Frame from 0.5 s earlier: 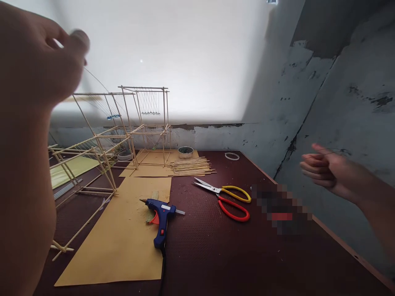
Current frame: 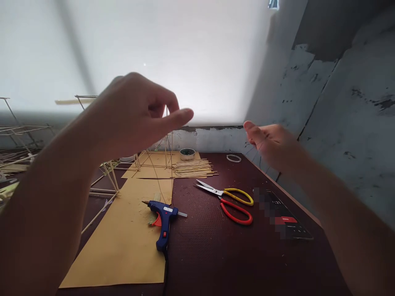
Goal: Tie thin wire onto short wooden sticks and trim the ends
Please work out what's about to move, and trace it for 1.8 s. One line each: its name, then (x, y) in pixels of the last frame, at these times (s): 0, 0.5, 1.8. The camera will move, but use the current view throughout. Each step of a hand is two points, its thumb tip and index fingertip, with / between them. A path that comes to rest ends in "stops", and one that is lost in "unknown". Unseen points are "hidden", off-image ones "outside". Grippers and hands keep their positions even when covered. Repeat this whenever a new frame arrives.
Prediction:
thin wire strand: (158, 179) (263, 162) hidden
left hand: (184, 111)/(165, 126) (198, 171)/(200, 162) (241, 166)/(241, 180)
right hand: (247, 122)/(265, 145) (262, 112)/(272, 140) (214, 226)/(226, 223)

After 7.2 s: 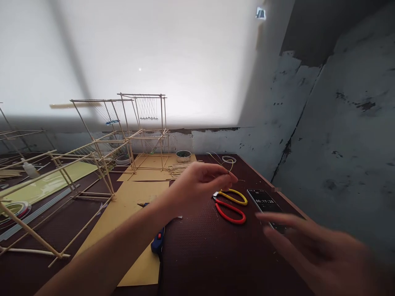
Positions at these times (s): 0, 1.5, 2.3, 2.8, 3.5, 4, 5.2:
thin wire strand: (231, 169) (202, 169) (202, 183) (201, 184) (201, 184) stops
left hand: (236, 177)/(239, 184) (197, 178)/(197, 185) (200, 182)/(200, 185) (198, 183)/(197, 186) (197, 189)/(199, 189) (196, 190)/(200, 191) (198, 187)/(200, 189)

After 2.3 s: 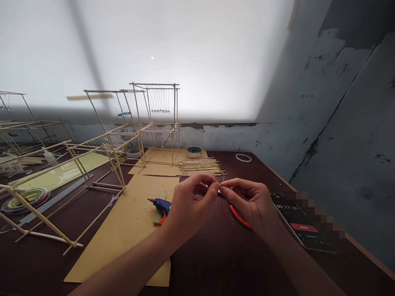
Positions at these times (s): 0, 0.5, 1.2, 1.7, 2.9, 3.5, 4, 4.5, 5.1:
thin wire strand: (221, 185) (220, 185) (219, 186) (221, 190) (221, 189) (220, 189) (220, 190) (220, 190) (218, 198)
left hand: (219, 184)/(218, 187) (216, 184)/(215, 187) (214, 190)/(217, 191) stops
right hand: (218, 189)/(218, 190) (221, 187)/(219, 191) (221, 191)/(216, 190) (221, 186)/(219, 191) (220, 184)/(219, 190) (222, 183)/(218, 190) (221, 183)/(220, 191) (222, 182)/(222, 193) (229, 186)/(225, 185)

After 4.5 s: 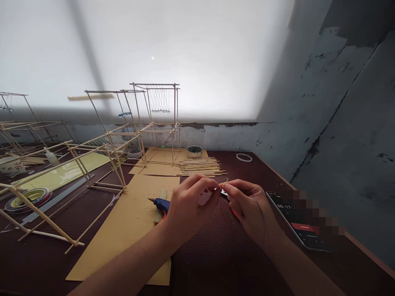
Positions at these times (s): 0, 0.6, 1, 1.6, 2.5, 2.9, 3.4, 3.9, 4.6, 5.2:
thin wire strand: (220, 189) (218, 197) (220, 199) (222, 201) (220, 200) stops
right hand: (222, 182)/(222, 193) (229, 185)/(225, 184) (224, 187)/(222, 192) (224, 184)/(223, 189) (224, 185)/(221, 189) (223, 185)/(222, 189) (222, 189)/(221, 193) (223, 190)/(222, 194) (222, 194)/(221, 197) (221, 194)/(220, 197)

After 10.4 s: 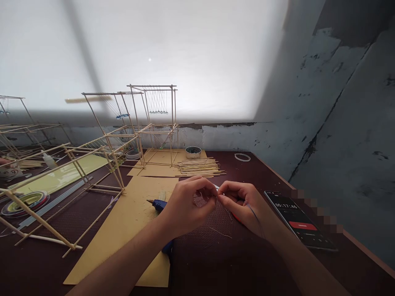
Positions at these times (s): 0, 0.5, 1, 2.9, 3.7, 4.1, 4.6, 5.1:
thin wire strand: (217, 200) (221, 194) (216, 194) (221, 190) (214, 196) (213, 196) (214, 197) (217, 200)
left hand: (213, 199)/(219, 198) (213, 192)/(217, 186) (215, 191)/(217, 192) (92, 164)/(109, 183) (213, 191)/(216, 191) (210, 190)/(214, 190) (210, 192)/(213, 193) (212, 197)/(215, 201)
right hand: (217, 196)/(221, 203) (218, 186)/(222, 197) (216, 187)/(219, 197) (221, 181)/(224, 189) (215, 189)/(213, 194) (214, 192)/(212, 194) (213, 192)/(213, 194) (218, 196)/(221, 201)

